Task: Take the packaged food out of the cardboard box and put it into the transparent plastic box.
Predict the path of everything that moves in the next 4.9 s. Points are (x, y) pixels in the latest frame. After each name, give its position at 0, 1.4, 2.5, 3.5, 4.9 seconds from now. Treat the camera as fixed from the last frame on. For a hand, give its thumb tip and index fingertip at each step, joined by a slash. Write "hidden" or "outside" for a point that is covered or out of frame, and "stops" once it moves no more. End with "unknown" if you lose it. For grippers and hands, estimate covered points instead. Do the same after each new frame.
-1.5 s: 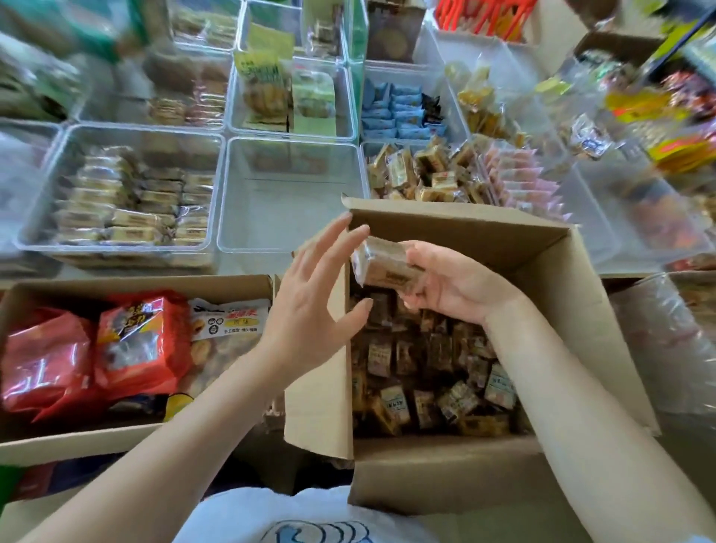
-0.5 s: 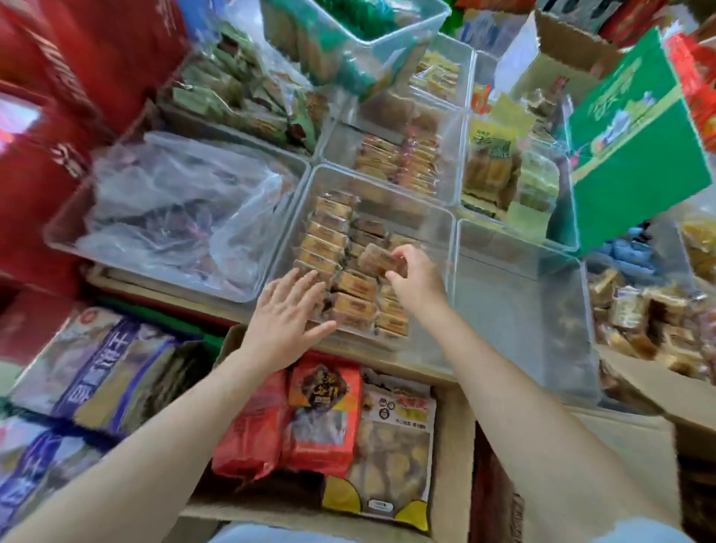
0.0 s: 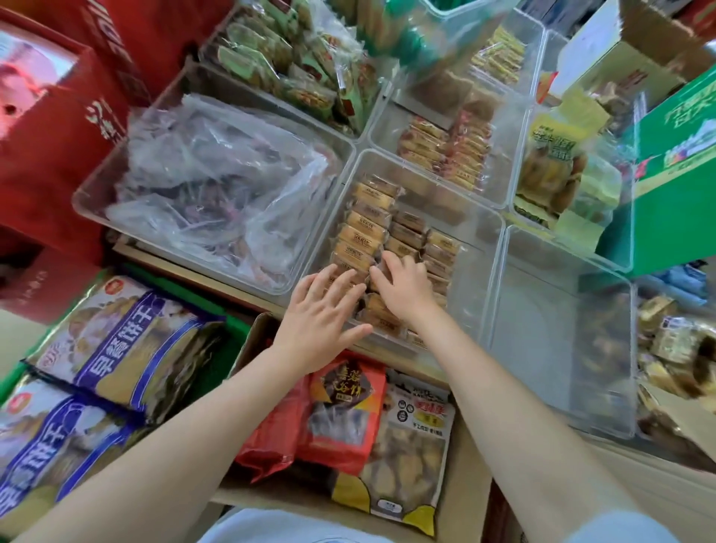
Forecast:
wrapped brown cake packet: (380, 280) (394, 272) stops
wrapped brown cake packet: hidden hidden (531, 392) (397, 258) (402, 258)
large open cardboard box: (660, 481) outside (669, 515) (669, 515) outside
left hand: (370, 322)/(354, 288) outside/(692, 519) (552, 414)/(568, 362) (367, 319)/(353, 291) outside/(695, 523)
right hand: (374, 266)/(383, 253) outside (571, 427)/(572, 405) (403, 281)/(403, 259) outside/(550, 502)

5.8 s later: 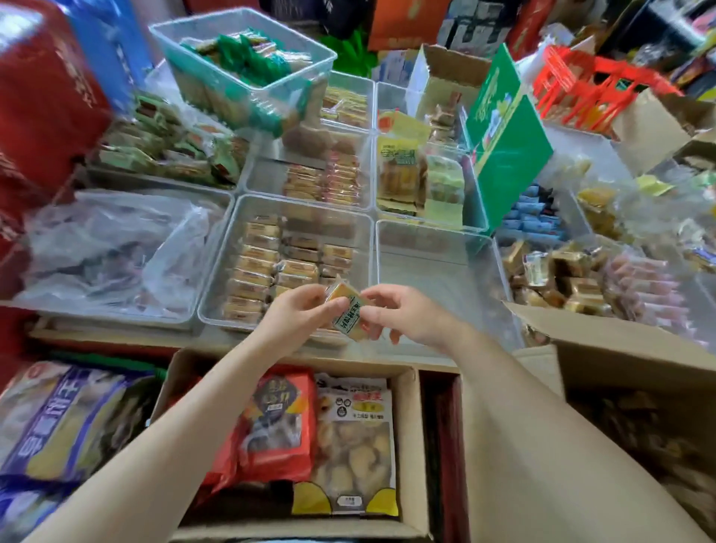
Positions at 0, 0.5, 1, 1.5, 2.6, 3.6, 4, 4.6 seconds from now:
wrapped brown cake packet: (348, 310) (316, 243) (297, 259) stops
wrapped brown cake packet: hidden hidden hidden hidden (537, 461) (343, 244) (296, 245) (301, 246)
large open cardboard box: (604, 437) (604, 437) (604, 437) (604, 437) (633, 476) (568, 373) stops
left hand: (344, 299)/(337, 313) (268, 301)/(259, 286) (267, 303)/(259, 288) (451, 394)/(449, 379) (621, 477)/(549, 400) (277, 292)/(265, 270) (274, 291)/(263, 278) (273, 299)/(269, 283)
right hand: (362, 309)/(355, 305) (322, 247)/(320, 238) (285, 282)/(290, 255) (540, 339)/(553, 368) (556, 469)/(543, 444) (346, 250)/(350, 236) (298, 244)/(301, 241) (302, 266)/(299, 251)

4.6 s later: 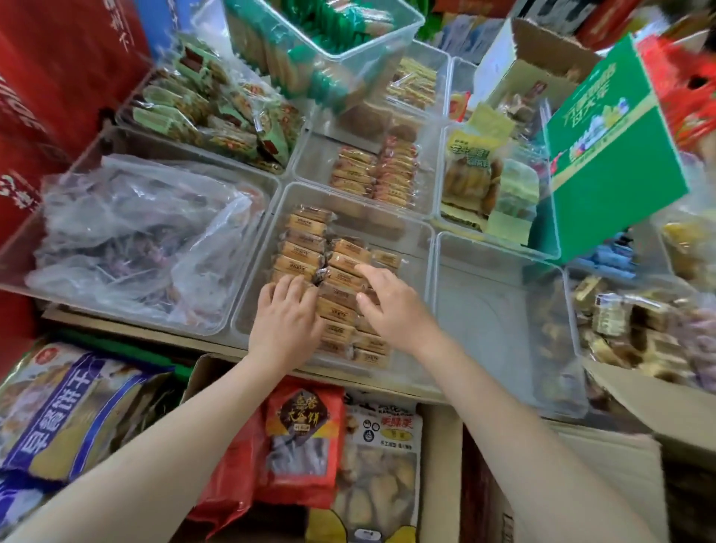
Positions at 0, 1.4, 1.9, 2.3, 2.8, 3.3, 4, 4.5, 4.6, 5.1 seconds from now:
wrapped brown cake packet: hidden hidden outside (453, 334) (353, 231) (339, 238) (358, 241) stops
large open cardboard box: (649, 470) outside (656, 542) (656, 542) (656, 542) (656, 542) outside outside outside outside
left hand: (317, 317)/(312, 295) (694, 518)/(706, 458) outside (413, 322)/(409, 301) (304, 314)/(293, 289) (303, 315)/(294, 293) outside/(640, 488) outside/(640, 483) outside/(638, 483) outside/(638, 482)
right hand: (359, 290)/(355, 268) outside/(676, 523) outside (466, 345)/(485, 329) (361, 237)/(360, 222) (355, 253)/(342, 230) (709, 496)/(688, 493) (530, 519)/(523, 500) (527, 516)/(524, 490) (601, 517)/(583, 510)

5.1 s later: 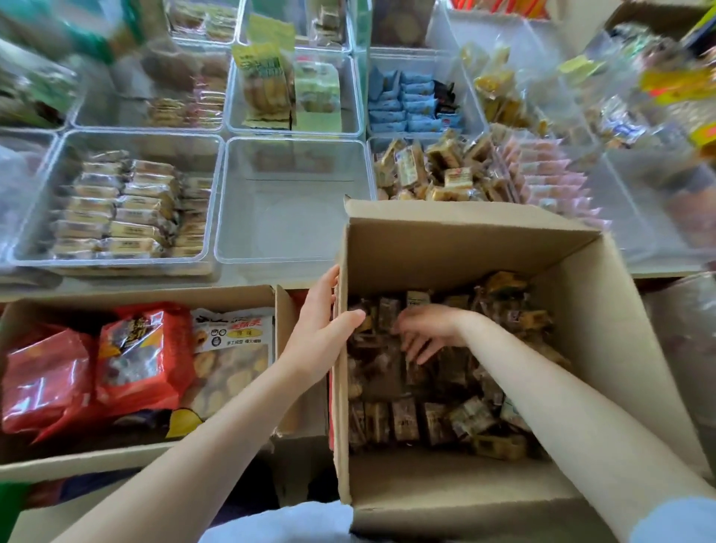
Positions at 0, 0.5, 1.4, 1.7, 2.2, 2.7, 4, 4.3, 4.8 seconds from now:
wrapped brown cake packet: hidden hidden (281, 197) (135, 187) (163, 143) (165, 150) (150, 157) stops
large open cardboard box: (492, 364) (493, 361) (474, 274) (474, 274) (474, 274) (474, 274) (474, 274) (497, 375) (488, 366)
left hand: (366, 312)/(348, 264) (359, 309)/(340, 260) (290, 237)/(269, 206) (112, 182)/(107, 162) (114, 191)/(113, 163) (151, 173)/(145, 165) (187, 232)/(204, 236) (313, 293)/(312, 254) (360, 304)/(342, 264)
right hand: (396, 328)/(394, 333) (370, 379)/(387, 342) (283, 174)/(268, 196) (138, 186)/(153, 181) (163, 146)/(166, 135) (163, 152)/(168, 139) (193, 158)/(192, 173) (350, 207)/(349, 227) (400, 319)/(409, 293)

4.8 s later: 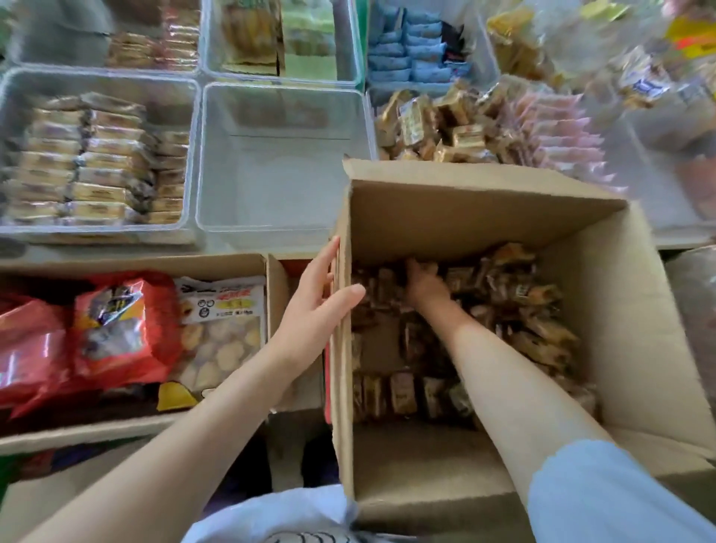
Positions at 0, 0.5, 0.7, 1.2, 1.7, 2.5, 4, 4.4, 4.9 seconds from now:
wrapped brown cake packet: (425, 271) (429, 257) (393, 194) (142, 163) (143, 221) (154, 223) stops
wrapped brown cake packet: hidden hidden hidden hidden hidden hidden (393, 214) (184, 201) (131, 173)
large open cardboard box: (492, 341) (488, 337) (464, 315) (464, 315) (464, 315) (464, 315) (488, 349) (466, 287) (466, 287)
left hand: (365, 282)/(343, 235) (366, 287)/(347, 233) (304, 242)/(307, 225) (89, 216)/(92, 203) (67, 208)/(90, 203) (325, 257)/(321, 226) (361, 255)/(344, 209) (156, 200)/(146, 166) (85, 261)/(81, 221)
right hand: (401, 292)/(410, 265) (438, 239)/(396, 254) (399, 165)/(338, 179) (120, 169)/(124, 147) (125, 211)/(143, 222) (416, 216)/(401, 228) (418, 175)/(385, 215) (181, 159)/(175, 157) (123, 173)/(117, 162)

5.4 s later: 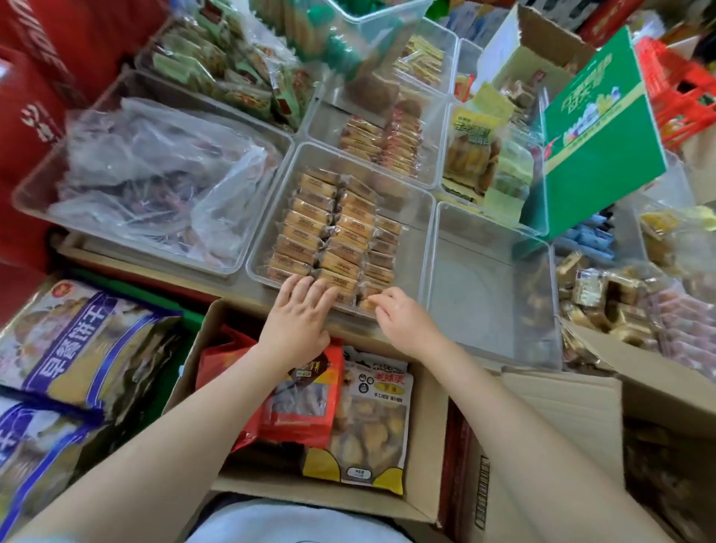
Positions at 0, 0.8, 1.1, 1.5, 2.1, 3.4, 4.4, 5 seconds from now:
wrapped brown cake packet: hidden hidden hidden hidden (602, 370) (385, 277) stops
wrapped brown cake packet: hidden hidden hidden hidden hidden hidden (541, 446) (573, 336)
large open cardboard box: (626, 448) (667, 533) (674, 519) (675, 518) (665, 508) (665, 508) outside outside
left hand: (325, 329)/(333, 285) (638, 450)/(572, 380) (639, 443)/(605, 388) (628, 435)/(583, 378) (477, 337)/(483, 334) (352, 292)/(333, 262) (642, 494)/(616, 411) (444, 338)/(425, 305)
right hand: (376, 306)/(369, 298) (538, 416)/(529, 417) (485, 410)/(488, 398) (491, 435)/(490, 420) (621, 352)/(579, 358) (536, 346)/(523, 366) (534, 432)/(521, 439) (592, 315)/(549, 315)

